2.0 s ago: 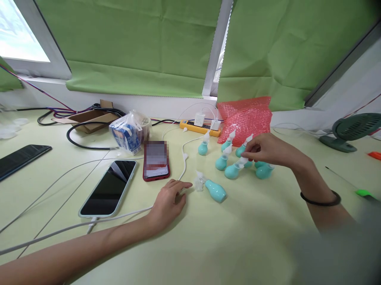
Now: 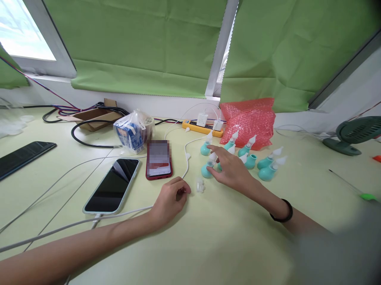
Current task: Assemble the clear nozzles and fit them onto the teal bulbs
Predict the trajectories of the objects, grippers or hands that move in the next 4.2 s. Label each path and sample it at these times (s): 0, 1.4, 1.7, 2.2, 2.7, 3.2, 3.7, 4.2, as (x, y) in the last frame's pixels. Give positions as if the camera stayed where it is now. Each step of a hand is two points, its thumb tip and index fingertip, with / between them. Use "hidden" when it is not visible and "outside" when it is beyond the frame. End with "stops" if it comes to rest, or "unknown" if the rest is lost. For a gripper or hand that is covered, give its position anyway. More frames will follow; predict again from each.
clear nozzle body: (201, 186) (193, 190) (193, 191) (193, 192) (193, 194) (192, 195) (192, 198) (193, 190)
left hand: (184, 194)/(190, 196) (190, 189)/(191, 188) (190, 186)/(189, 184) (192, 186)/(189, 181) (191, 184)/(191, 189) (192, 183)/(190, 190) (194, 187)/(194, 184) (196, 189)/(197, 185)
right hand: (210, 166)/(207, 147) (192, 193)/(194, 193) (194, 188)/(195, 194) (195, 185)/(195, 194) (194, 186)/(195, 198) (193, 186)/(192, 201) (194, 189)/(191, 201) (198, 190)/(189, 190)

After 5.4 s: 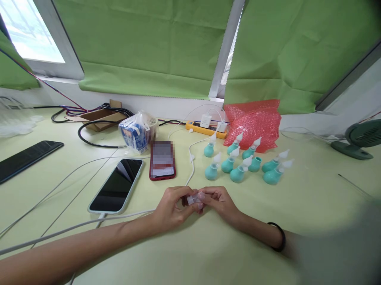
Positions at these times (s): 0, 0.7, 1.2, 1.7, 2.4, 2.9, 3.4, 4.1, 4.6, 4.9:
clear nozzle body: (195, 199) (198, 196) (192, 204) (196, 197) (186, 182) (198, 193) (199, 200) (198, 205) stops
teal bulb: (255, 165) (255, 165) (255, 165) (255, 164) (199, 203) (187, 199) (187, 204) (189, 206) stops
left hand: (203, 204)/(199, 205) (202, 202)/(204, 193) (194, 210)/(194, 206) (202, 200)/(201, 196) (183, 182)/(191, 184) (197, 195)/(201, 192) (195, 204)/(189, 212) (198, 206)/(191, 209) (200, 208)/(193, 209) (200, 207)/(195, 208)
right hand: (200, 195)/(192, 203) (202, 197)/(200, 198) (254, 151)/(255, 151) (261, 161)/(267, 159) (214, 210)/(216, 213) (199, 198)/(201, 185) (203, 208)/(199, 197) (202, 213)/(205, 207) (200, 216)/(203, 207) (196, 167)/(195, 162)

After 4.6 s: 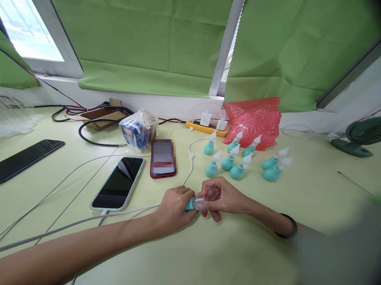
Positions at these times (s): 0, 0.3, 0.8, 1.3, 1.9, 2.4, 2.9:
teal bulb: (190, 204) (190, 204) (190, 205) (189, 203) (189, 206) (190, 209) (190, 212)
white nozzle tip: (192, 155) (192, 155) hidden hidden (220, 194) (215, 204) (211, 205)
left hand: (200, 205)/(193, 206) (200, 204)/(195, 205) (197, 206)/(194, 206) (202, 204)/(196, 199) (202, 207)/(201, 198) (204, 208)/(206, 199) (204, 210)/(206, 201)
right hand: (200, 213)/(203, 204) (196, 165)/(195, 160) (189, 156)/(184, 157) (192, 155)/(187, 157) (221, 200)/(215, 192) (216, 208)/(208, 201) (213, 206)/(206, 207)

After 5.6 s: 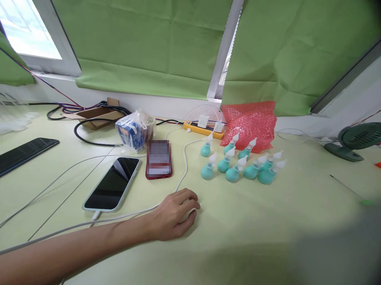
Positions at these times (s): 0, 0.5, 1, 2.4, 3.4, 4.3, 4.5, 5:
teal bulb: (207, 172) (207, 172) (207, 172) (229, 206) (235, 209) (236, 200) (236, 199) (236, 203)
clear nozzle body: (211, 164) (211, 164) (211, 164) (231, 197) (222, 202) (222, 197) stops
white nozzle tip: (213, 158) (213, 158) (213, 158) (231, 189) (208, 184) hidden hidden hidden
left hand: (193, 213)/(201, 211) (193, 213)/(200, 212) (194, 214)/(201, 213) (236, 257)/(239, 259) (206, 177)/(207, 195) (219, 199)/(223, 193) (219, 197)/(221, 196) (220, 196)/(220, 194)

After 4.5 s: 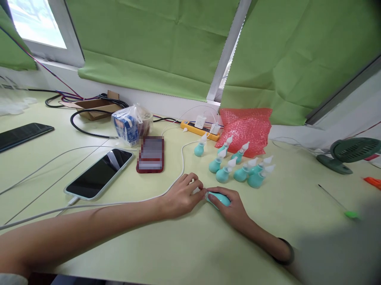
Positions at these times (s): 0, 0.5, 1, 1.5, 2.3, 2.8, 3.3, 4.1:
teal bulb: (221, 199) (221, 202) (220, 204) (222, 201) (221, 200) (221, 218) (222, 218) (224, 189)
clear nozzle body: (207, 196) (206, 195) (206, 194) (206, 194) (204, 193) (205, 202) (207, 215) (190, 178)
left hand: (203, 195)/(206, 194) (204, 194)/(205, 192) (199, 194)/(200, 196) (200, 193)/(200, 194) (189, 172)/(191, 174) (213, 211)/(197, 217) (216, 199)/(197, 218) (189, 181)/(189, 175)
right hand: (209, 195)/(205, 193) (210, 198)/(207, 194) (210, 200)/(207, 194) (210, 197)/(207, 193) (208, 201)/(209, 193) (208, 223)/(212, 217) (210, 227)/(214, 218) (227, 188)/(226, 182)

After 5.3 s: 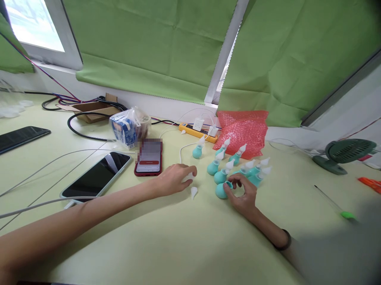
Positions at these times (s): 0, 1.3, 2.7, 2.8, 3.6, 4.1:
teal bulb with nozzle: (221, 177) (238, 208) (219, 217) stops
left hand: (191, 180)/(195, 178) (201, 196)/(199, 190) (208, 203)/(214, 197) (207, 202)/(213, 196) (205, 200)/(204, 201) (204, 203)/(197, 204)
right hand: (226, 185)/(229, 184) (253, 216)/(246, 196) (209, 204)/(209, 214) (209, 204)/(209, 213) (208, 200)/(204, 209) (206, 202)/(204, 209)

